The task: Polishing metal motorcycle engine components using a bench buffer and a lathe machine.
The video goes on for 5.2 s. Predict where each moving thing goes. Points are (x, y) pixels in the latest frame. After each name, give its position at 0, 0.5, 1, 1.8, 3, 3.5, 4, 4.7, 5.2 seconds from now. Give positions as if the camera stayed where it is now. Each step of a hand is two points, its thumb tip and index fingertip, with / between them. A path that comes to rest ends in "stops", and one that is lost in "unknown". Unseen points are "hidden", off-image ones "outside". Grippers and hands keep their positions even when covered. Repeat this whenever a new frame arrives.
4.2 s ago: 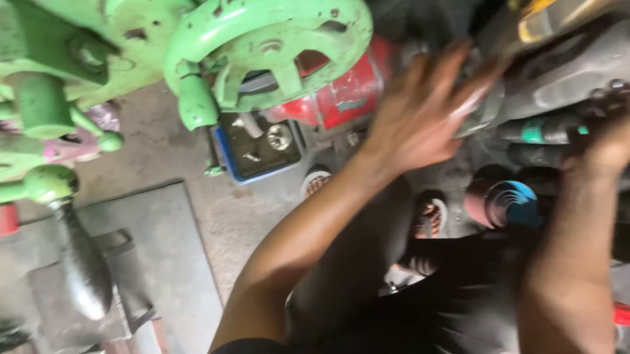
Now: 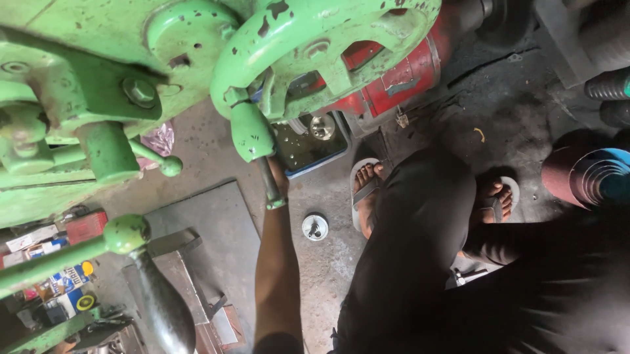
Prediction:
round metal hub with shaft: hidden (269, 161) (359, 165) (543, 90) (512, 97) (516, 108) (506, 100) (504, 91) (513, 89)
left hand: (255, 159)/(263, 158) (279, 162)/(280, 161) (357, 169)/(353, 155) (541, 104)/(531, 103) (507, 114)/(506, 103) (523, 123)/(517, 111) (518, 107)/(503, 109) (525, 100)/(500, 102) (518, 104)/(525, 92)

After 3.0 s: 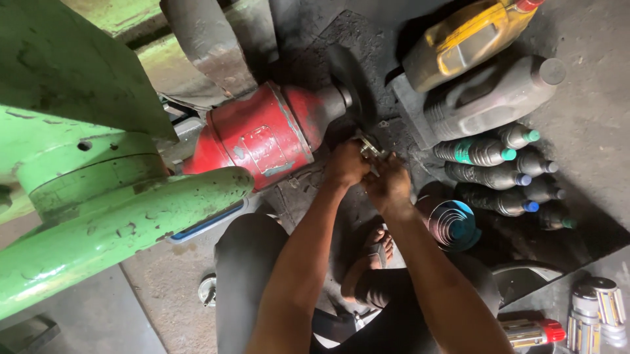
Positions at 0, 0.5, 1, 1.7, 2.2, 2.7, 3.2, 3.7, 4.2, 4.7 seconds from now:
round metal hub with shaft: (369, 148) (372, 159) (365, 150) (361, 143) (367, 143) (375, 145) (384, 155) (383, 150) stops
left hand: (365, 164)/(366, 153) (376, 173)/(373, 162) (375, 157)/(365, 157) (378, 152)/(361, 152) (375, 153)/(380, 143) (392, 164)/(388, 142) (398, 171)/(386, 161) (386, 164)/(379, 162) (384, 164)/(379, 161) (382, 160)/(382, 150)
right hand: (393, 155)/(379, 150) (397, 155)/(379, 151) (393, 149)/(383, 148) (387, 150)/(378, 146) (396, 149)/(388, 145) (404, 154)/(399, 148) (406, 151)/(391, 151) (404, 150)/(392, 147) (402, 154)/(391, 147) (406, 155)/(397, 151)

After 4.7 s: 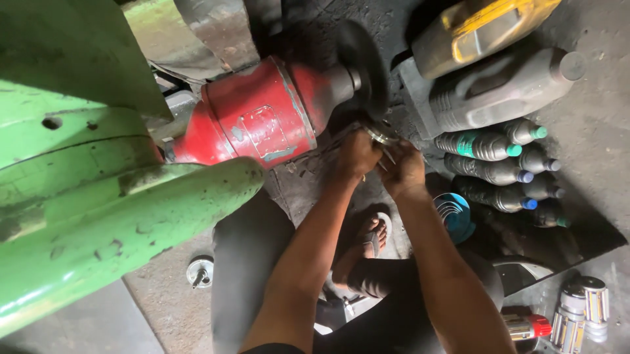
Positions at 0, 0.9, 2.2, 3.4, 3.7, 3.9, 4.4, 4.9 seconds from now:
round metal hub with shaft: (380, 133) (386, 137) (393, 131) (378, 133) (376, 138) (376, 133) (380, 128) (387, 129)
left hand: (378, 146)/(378, 135) (387, 151)/(380, 147) (384, 149)/(380, 142) (390, 151)/(384, 147) (387, 140)/(378, 143) (385, 134)/(375, 137) (389, 137)/(380, 135) (393, 143)/(401, 131)

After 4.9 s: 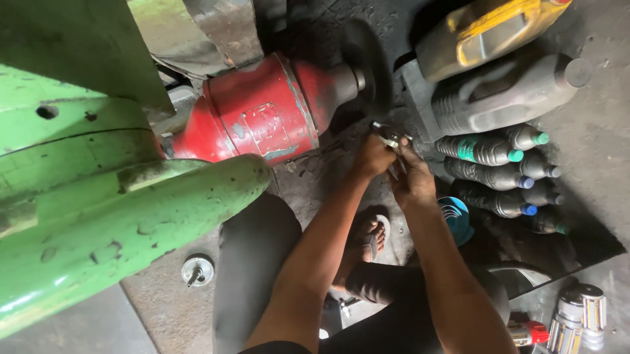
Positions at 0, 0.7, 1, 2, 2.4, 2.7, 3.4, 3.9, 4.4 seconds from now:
round metal hub with shaft: (390, 136) (382, 129) (376, 132) (391, 130) (378, 122) (385, 128) (380, 138) (375, 146) (373, 145)
left hand: (396, 150)/(404, 138) (389, 143)/(392, 138) (384, 143)/(384, 137) (392, 143)/(392, 138) (386, 135)/(382, 131) (387, 136)/(383, 133) (393, 152)/(383, 149) (365, 166)/(364, 161) (371, 164)/(369, 157)
right hand: (407, 142)/(401, 139) (402, 138)/(392, 138) (400, 137)/(388, 134) (408, 146)/(406, 137) (393, 139)/(390, 129) (399, 141)/(395, 131) (396, 155)/(405, 149) (379, 174)/(393, 168) (384, 159)/(399, 160)

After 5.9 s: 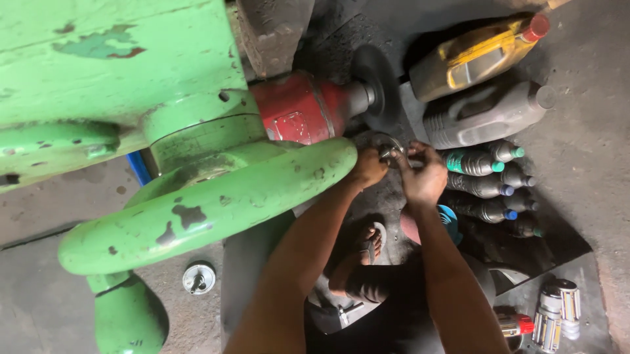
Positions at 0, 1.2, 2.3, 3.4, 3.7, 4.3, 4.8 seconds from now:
round metal hub with shaft: (386, 149) (394, 152) (403, 147) (401, 147) stops
left hand: (386, 165)/(383, 165) (393, 162)/(380, 164) (404, 156)/(394, 156) (399, 157)/(389, 160) (396, 156)/(388, 158) (401, 151)/(395, 153) (399, 151)/(392, 161)
right hand: (395, 154)/(412, 146) (402, 167)/(415, 158) (413, 160)/(422, 155) (412, 159)/(421, 154) (414, 146)/(422, 142) (413, 159)/(421, 152) (415, 149)/(425, 145)

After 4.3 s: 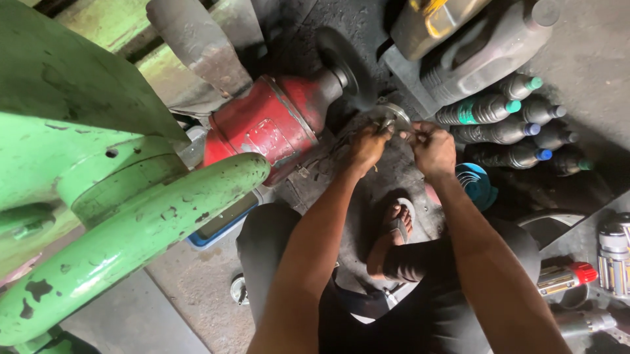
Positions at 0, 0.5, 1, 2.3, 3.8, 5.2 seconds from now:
round metal hub with shaft: (390, 120) (387, 120) (378, 122) (385, 123) (387, 120) (403, 117)
left hand: (391, 128)/(388, 131) (389, 129)/(387, 140) (381, 132)/(378, 140) (383, 139)/(378, 138) (388, 136)/(379, 141) (405, 130)/(404, 143)
right hand: (402, 135)/(412, 125) (399, 125)/(411, 118) (394, 143)/(408, 129) (394, 139)/(400, 124) (395, 131)/(405, 122) (413, 127)/(416, 121)

